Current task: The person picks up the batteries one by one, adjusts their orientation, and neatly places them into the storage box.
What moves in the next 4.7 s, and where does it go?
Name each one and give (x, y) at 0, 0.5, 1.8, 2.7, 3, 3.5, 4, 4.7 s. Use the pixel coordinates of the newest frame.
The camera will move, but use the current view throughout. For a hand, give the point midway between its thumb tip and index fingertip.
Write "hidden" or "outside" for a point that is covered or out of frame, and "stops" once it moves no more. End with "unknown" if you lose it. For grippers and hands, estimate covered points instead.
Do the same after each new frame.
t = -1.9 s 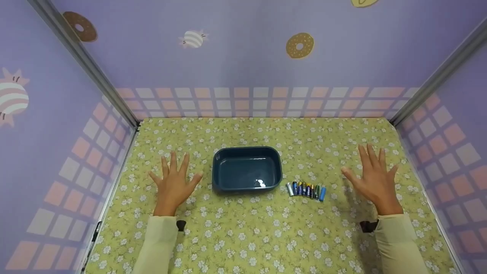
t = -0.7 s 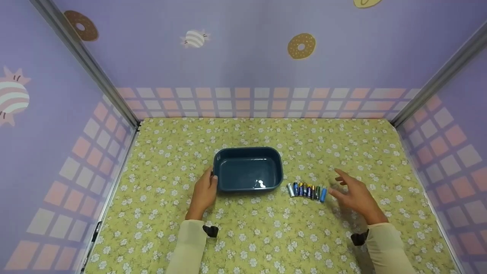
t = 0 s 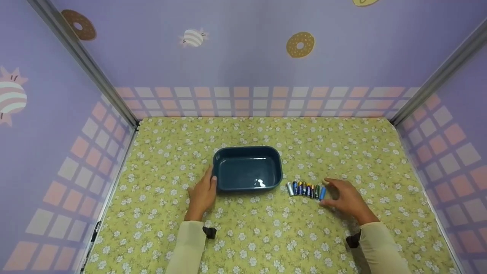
light blue battery: (322, 193) (322, 193) (324, 189) (301, 174) (288, 168) (269, 159) (251, 156) (229, 160)
right hand: (319, 187) (317, 190) (317, 187) (296, 172) (282, 166) (264, 157) (246, 154) (224, 158)

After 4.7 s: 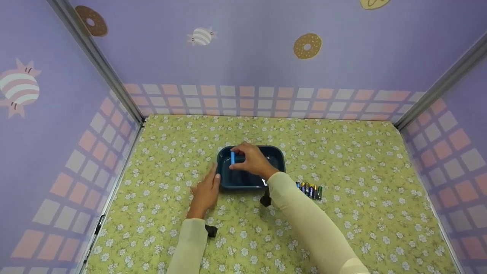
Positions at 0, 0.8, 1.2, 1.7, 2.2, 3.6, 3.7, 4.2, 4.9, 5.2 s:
light blue battery: (233, 158) (227, 165) (227, 168) stops
right hand: (228, 156) (222, 163) (222, 166) (220, 167) (221, 167) (281, 151) (289, 152) (309, 159) (316, 176) (315, 183)

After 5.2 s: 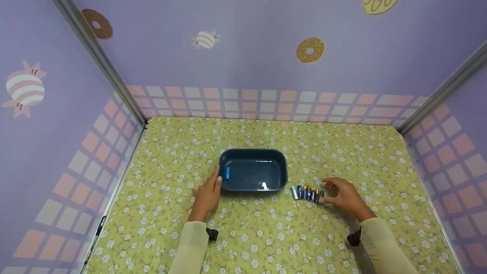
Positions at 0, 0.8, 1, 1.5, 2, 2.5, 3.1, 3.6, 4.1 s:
black and green battery: (321, 196) (321, 196) (322, 196) (323, 196) (320, 191) (311, 183) (297, 169) (279, 161) (260, 157)
right hand: (317, 187) (315, 195) (315, 195) (316, 194) (315, 188) (306, 181) (291, 167) (274, 159) (255, 155)

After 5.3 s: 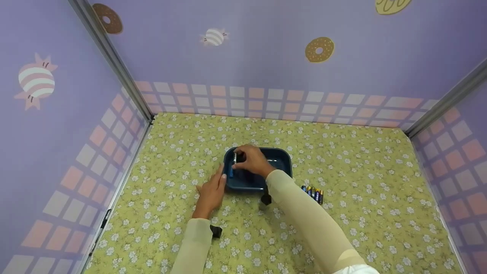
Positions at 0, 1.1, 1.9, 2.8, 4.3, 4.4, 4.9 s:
black and green battery: (235, 158) (234, 168) stops
right hand: (230, 157) (228, 166) (228, 168) (237, 158) (324, 167) (323, 171) (317, 187)

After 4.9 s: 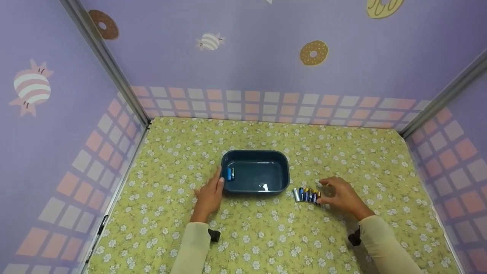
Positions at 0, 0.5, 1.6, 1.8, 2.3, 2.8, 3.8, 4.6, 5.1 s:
black battery with copper top: (318, 198) (318, 198) (320, 198) (320, 197) (315, 190) (304, 180) (275, 164) (250, 157) (238, 160)
right hand: (315, 188) (313, 194) (311, 197) (312, 196) (308, 188) (298, 178) (269, 163) (245, 156) (234, 159)

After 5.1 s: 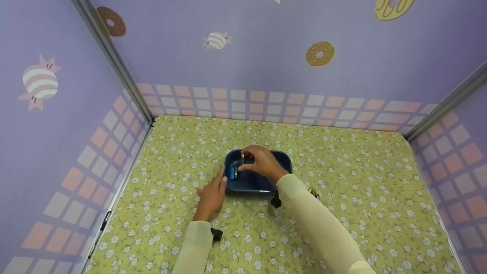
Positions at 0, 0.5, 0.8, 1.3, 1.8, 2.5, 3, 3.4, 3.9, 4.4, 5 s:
black battery with copper top: (242, 159) (240, 166) (240, 168) (239, 171) stops
right hand: (238, 158) (236, 163) (235, 167) (234, 168) (233, 170) (234, 169) (245, 160) (270, 149) (299, 153) (312, 168) (312, 185)

